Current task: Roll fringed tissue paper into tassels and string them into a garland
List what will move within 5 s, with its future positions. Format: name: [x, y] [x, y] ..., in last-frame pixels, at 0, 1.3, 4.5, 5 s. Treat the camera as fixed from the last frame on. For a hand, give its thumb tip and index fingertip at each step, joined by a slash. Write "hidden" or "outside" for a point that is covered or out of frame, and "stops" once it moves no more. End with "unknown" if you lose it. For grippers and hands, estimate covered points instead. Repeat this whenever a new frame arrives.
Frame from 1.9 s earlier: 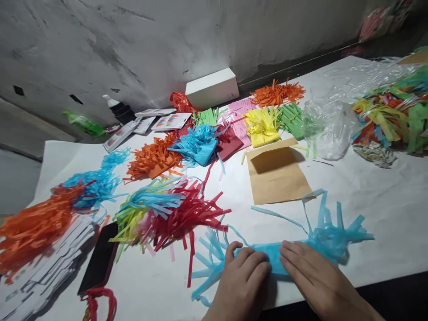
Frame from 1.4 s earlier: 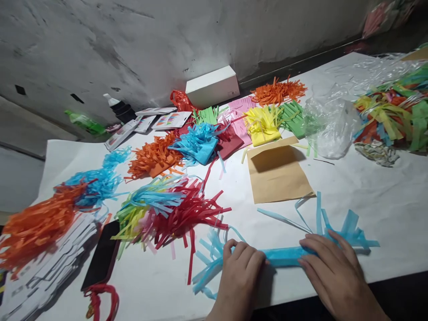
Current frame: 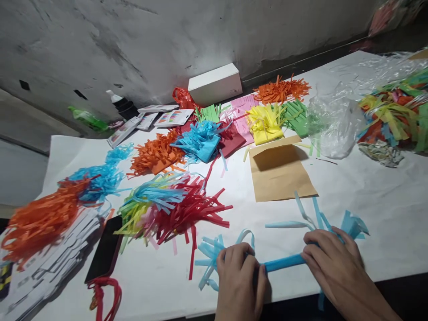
light blue fringed tissue tassel: [282, 263] [286, 258] [340, 267] [328, 286]
left hand: [255, 264]/[261, 271] [263, 258]/[271, 260] [314, 272]/[307, 258] [282, 267]/[287, 265]
right hand: [310, 250]/[305, 257] [306, 244]/[303, 253] [351, 279]/[332, 255] [336, 299]/[312, 279]

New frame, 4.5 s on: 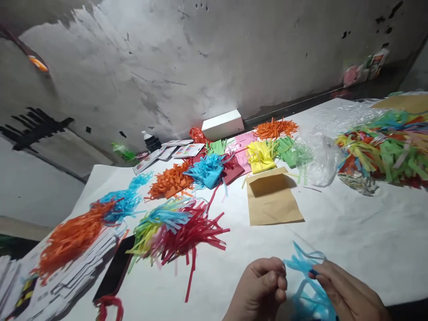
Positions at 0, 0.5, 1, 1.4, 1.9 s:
light blue fringed tissue tassel: [310, 284] [298, 300] [297, 299] [292, 298] [287, 293]
left hand: [278, 276]/[279, 270] [260, 279]/[267, 282] [261, 283]/[265, 284] [262, 281]/[269, 288] [265, 286]/[273, 297]
right hand: [316, 293]/[307, 274] [301, 308]/[288, 296] [299, 302]/[288, 289] [294, 300]/[281, 301] [289, 301]/outside

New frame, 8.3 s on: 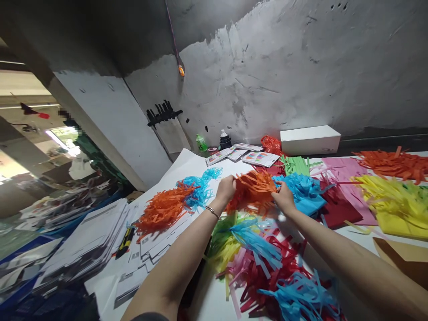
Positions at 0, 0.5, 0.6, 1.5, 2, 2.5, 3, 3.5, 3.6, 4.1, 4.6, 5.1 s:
orange fringed tissue tassel: [255, 185] [328, 183] [348, 180] outside outside outside outside outside hidden outside hidden hidden
left hand: [240, 181]/[237, 178] [243, 186]/[240, 183] [247, 191]/[244, 187] outside unknown
right hand: [270, 184]/[273, 181] [350, 162]/[342, 164] [372, 164]/[364, 164] unknown

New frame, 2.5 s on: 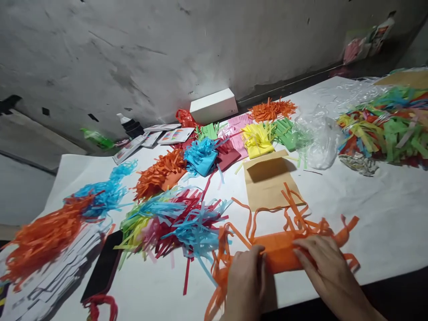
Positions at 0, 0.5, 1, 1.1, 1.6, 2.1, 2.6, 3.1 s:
orange fringed tissue tassel: [280, 251] [278, 248] [277, 254] [280, 257] [277, 256] [274, 265] [279, 267] [277, 268]
left hand: [259, 258]/[264, 252] [255, 240]/[259, 246] [271, 260]/[276, 264] [270, 264]/[276, 270] [255, 253]/[258, 262] [264, 263]/[271, 268] [258, 270]/[264, 280] [271, 271]/[273, 275]
right hand: [299, 252]/[294, 244] [296, 247]/[288, 239] [293, 265]/[282, 263] [299, 267]/[285, 264] [294, 240]/[294, 243] [286, 266]/[278, 269] [302, 258]/[300, 265] [294, 269]/[282, 273]

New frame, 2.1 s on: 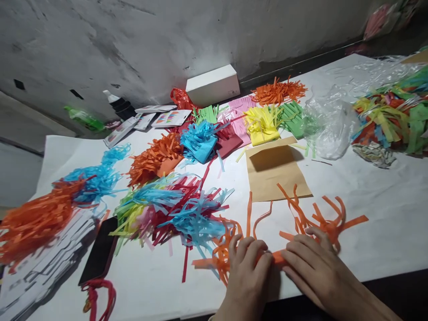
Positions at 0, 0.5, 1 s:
left hand: [266, 255]/[273, 260] [260, 263]/[265, 272] [274, 264]/[276, 267]
right hand: [291, 261]/[281, 262] [308, 252]/[304, 259] [299, 263]/[285, 266]

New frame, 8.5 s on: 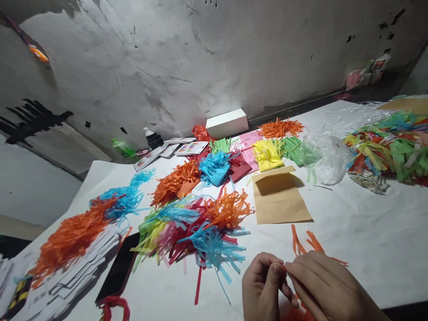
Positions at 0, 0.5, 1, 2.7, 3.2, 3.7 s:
orange fringed tissue tassel: [302, 275] [301, 271] [299, 275] hidden [222, 237] hidden
right hand: [296, 282]/[292, 294] [292, 271]/[290, 284] [288, 269]/[286, 278] unknown

